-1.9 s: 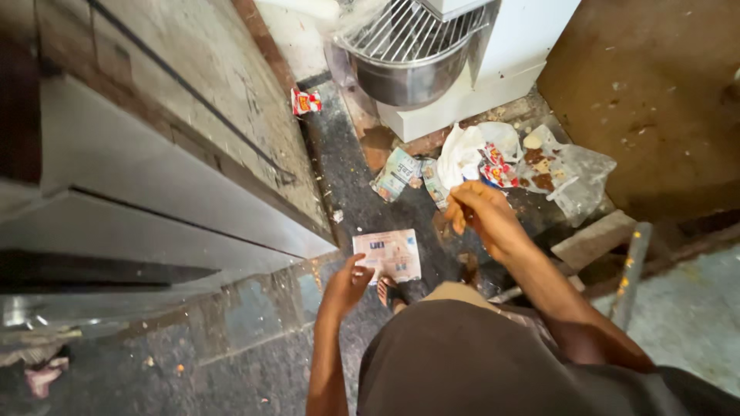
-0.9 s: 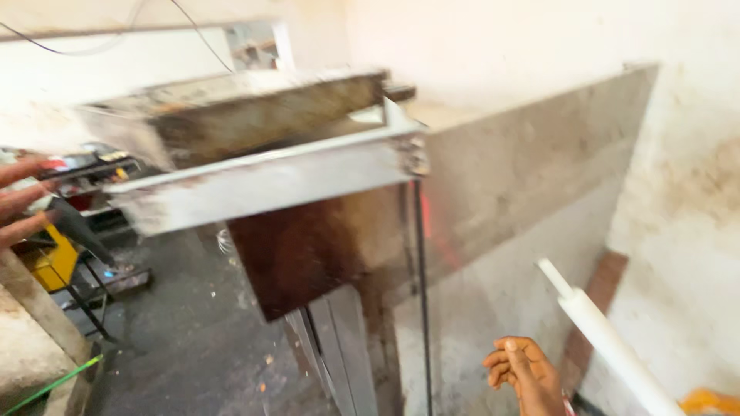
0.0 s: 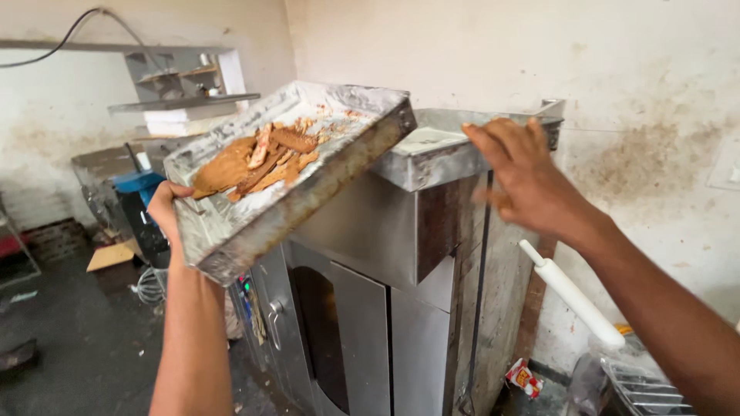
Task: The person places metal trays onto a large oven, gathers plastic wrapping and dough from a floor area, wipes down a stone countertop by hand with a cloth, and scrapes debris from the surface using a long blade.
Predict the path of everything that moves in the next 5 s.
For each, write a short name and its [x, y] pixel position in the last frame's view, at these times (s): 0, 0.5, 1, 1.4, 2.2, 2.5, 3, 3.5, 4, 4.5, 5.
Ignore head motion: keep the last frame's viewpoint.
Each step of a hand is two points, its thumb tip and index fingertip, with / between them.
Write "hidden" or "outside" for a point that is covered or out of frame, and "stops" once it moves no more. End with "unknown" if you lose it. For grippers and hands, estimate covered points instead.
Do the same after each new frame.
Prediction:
metal tray with brown cake scraps: [289, 171] [258, 197] [359, 156] [389, 160] hidden hidden hidden hidden hidden hidden hidden
empty metal tray: [451, 148] [464, 140] [446, 55] [374, 113] hidden hidden hidden hidden hidden hidden hidden
clear plastic sheet: [619, 352] [619, 352] [619, 352] [619, 352] [619, 352] [619, 352] [619, 352] [619, 352] [619, 352] [619, 352] [642, 344]
left hand: [192, 186]/[206, 162] [132, 203]/[154, 200] [248, 134]/[245, 155] [276, 130]/[272, 136] outside outside outside outside outside outside outside
right hand: [479, 187]/[472, 123] [567, 173]/[560, 135] [540, 92]/[547, 32] [448, 137]/[433, 83] outside outside [655, 396]/[674, 374] [656, 374]/[669, 368] outside outside/[588, 406] [635, 359]/[638, 357]

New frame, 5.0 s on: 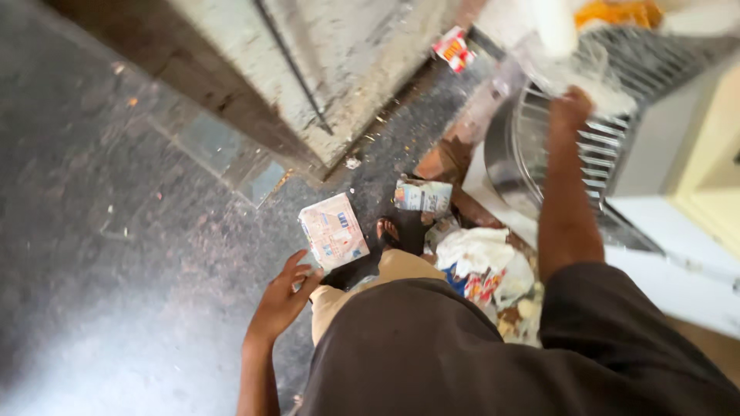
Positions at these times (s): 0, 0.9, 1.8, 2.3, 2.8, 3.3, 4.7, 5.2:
clear plastic sheet: [578, 75] [242, 284] outside outside outside outside outside outside
left hand: [320, 274]/[306, 249] [256, 300]/[224, 274] [71, 387]/[54, 379] outside outside outside outside outside
right hand: [560, 83]/[568, 78] [233, 247]/[226, 247] outside outside outside outside outside outside

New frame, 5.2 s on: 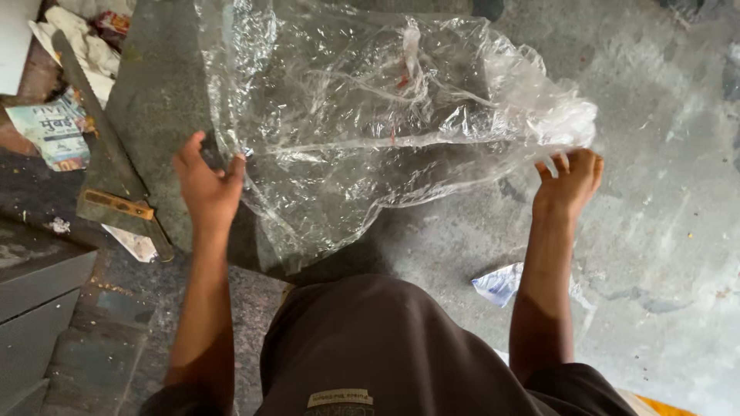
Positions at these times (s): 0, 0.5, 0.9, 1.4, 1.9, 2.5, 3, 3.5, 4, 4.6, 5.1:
clear plastic sheet: [382, 116] [637, 108] [350, 184] [357, 163] [382, 147] [389, 143] [378, 141] [379, 148] [352, 166] [336, 169] [350, 168]
clump of pale dough scraps: outside outside outside outside outside outside outside [611, 6] [363, 181] stops
left hand: [240, 156]/[202, 133] [264, 162]/[284, 136] [95, 203]/[165, 146] [360, 204]/[347, 153] [378, 186]/[371, 136] [385, 182]/[375, 139] [386, 184]/[380, 141] [381, 188]/[382, 141] [320, 208]/[323, 157] [311, 193]/[310, 151] [311, 177]/[314, 167]
right hand: [580, 152]/[580, 154] [642, 324]/[702, 239] [270, 380]/[256, 357] [370, 257]/[386, 214] [487, 198]/[479, 164] outside outside outside [419, 226]/[466, 200] [415, 49]/[422, 37] outside

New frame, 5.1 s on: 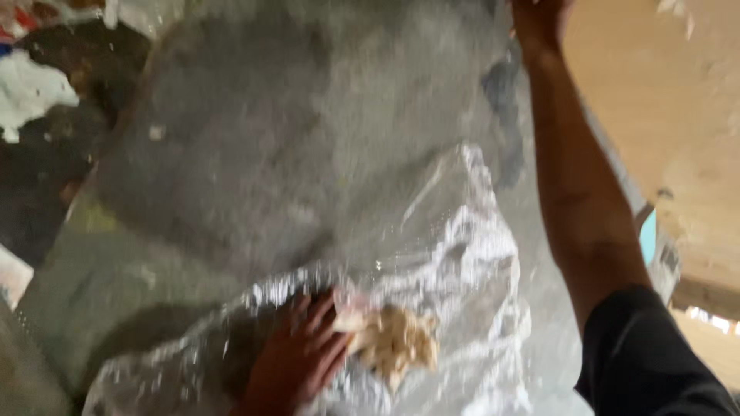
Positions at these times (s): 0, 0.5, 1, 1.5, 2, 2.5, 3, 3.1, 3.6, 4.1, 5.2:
clear plastic sheet: [370, 312] [363, 319] [344, 310] [344, 310] [355, 315] [386, 396] outside outside [374, 389] [380, 382] outside
clump of pale dough scraps: [391, 339] [391, 339] [391, 339] [391, 339] [391, 339] outside outside outside outside hidden hidden
small thin dough strip: hidden [557, 126] [389, 284] [389, 284] [389, 284] hidden hidden hidden hidden hidden hidden
left hand: [350, 352]/[347, 331] [352, 349]/[348, 326] [329, 384]/[335, 368] outside outside outside outside outside outside/[365, 415] outside outside
right hand: outside [567, 130]/[551, 125] [510, 317]/[537, 300] [466, 347]/[465, 328] [456, 328]/[465, 311] outside outside outside outside [434, 413]/[439, 384] outside

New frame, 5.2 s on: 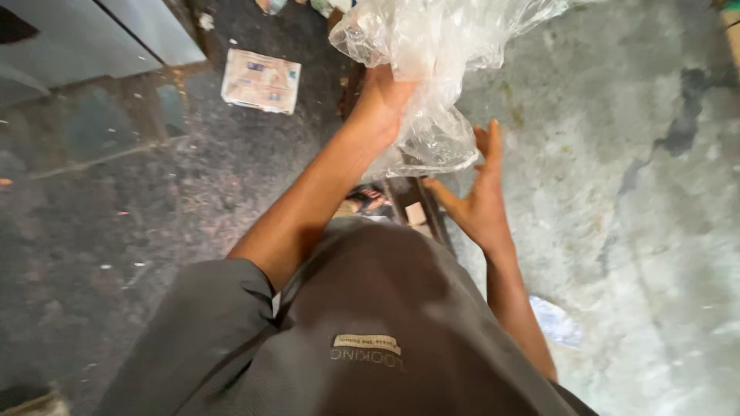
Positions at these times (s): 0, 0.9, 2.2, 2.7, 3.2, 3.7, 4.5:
clear plastic sheet: [434, 64] [292, 85] outside outside outside outside outside
clump of pale dough scraps: hidden [264, 216] outside outside outside outside outside
left hand: [430, 75]/[425, 49] [243, 293]/[198, 159] outside outside outside outside outside
right hand: [433, 180]/[486, 123] [218, 180]/[253, 109] outside outside outside outside outside

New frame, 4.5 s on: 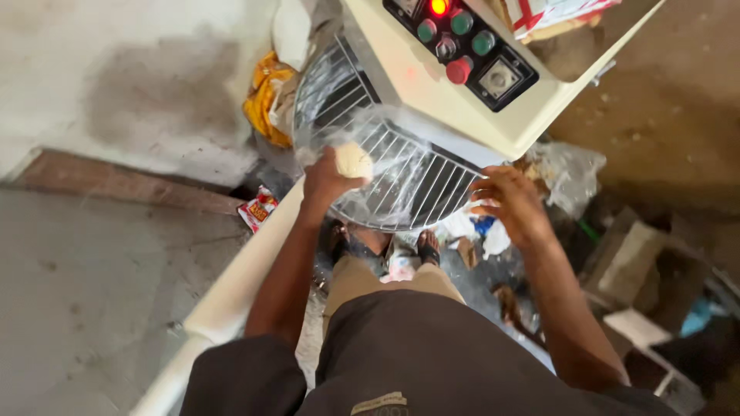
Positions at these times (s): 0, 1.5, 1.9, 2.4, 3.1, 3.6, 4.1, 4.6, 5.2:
clear plastic sheet: [364, 162] [334, 168] [334, 168] hidden hidden hidden hidden hidden hidden
clump of pale dough scraps: [353, 162] [336, 161] [336, 161] hidden hidden hidden hidden hidden hidden
left hand: [374, 184]/[346, 154] [487, 253]/[471, 221] [620, 354]/[620, 325] outside/[703, 404] outside outside outside outside outside
right hand: [490, 177]/[483, 178] [566, 283]/[566, 278] [715, 415]/[704, 408] outside outside outside outside outside outside

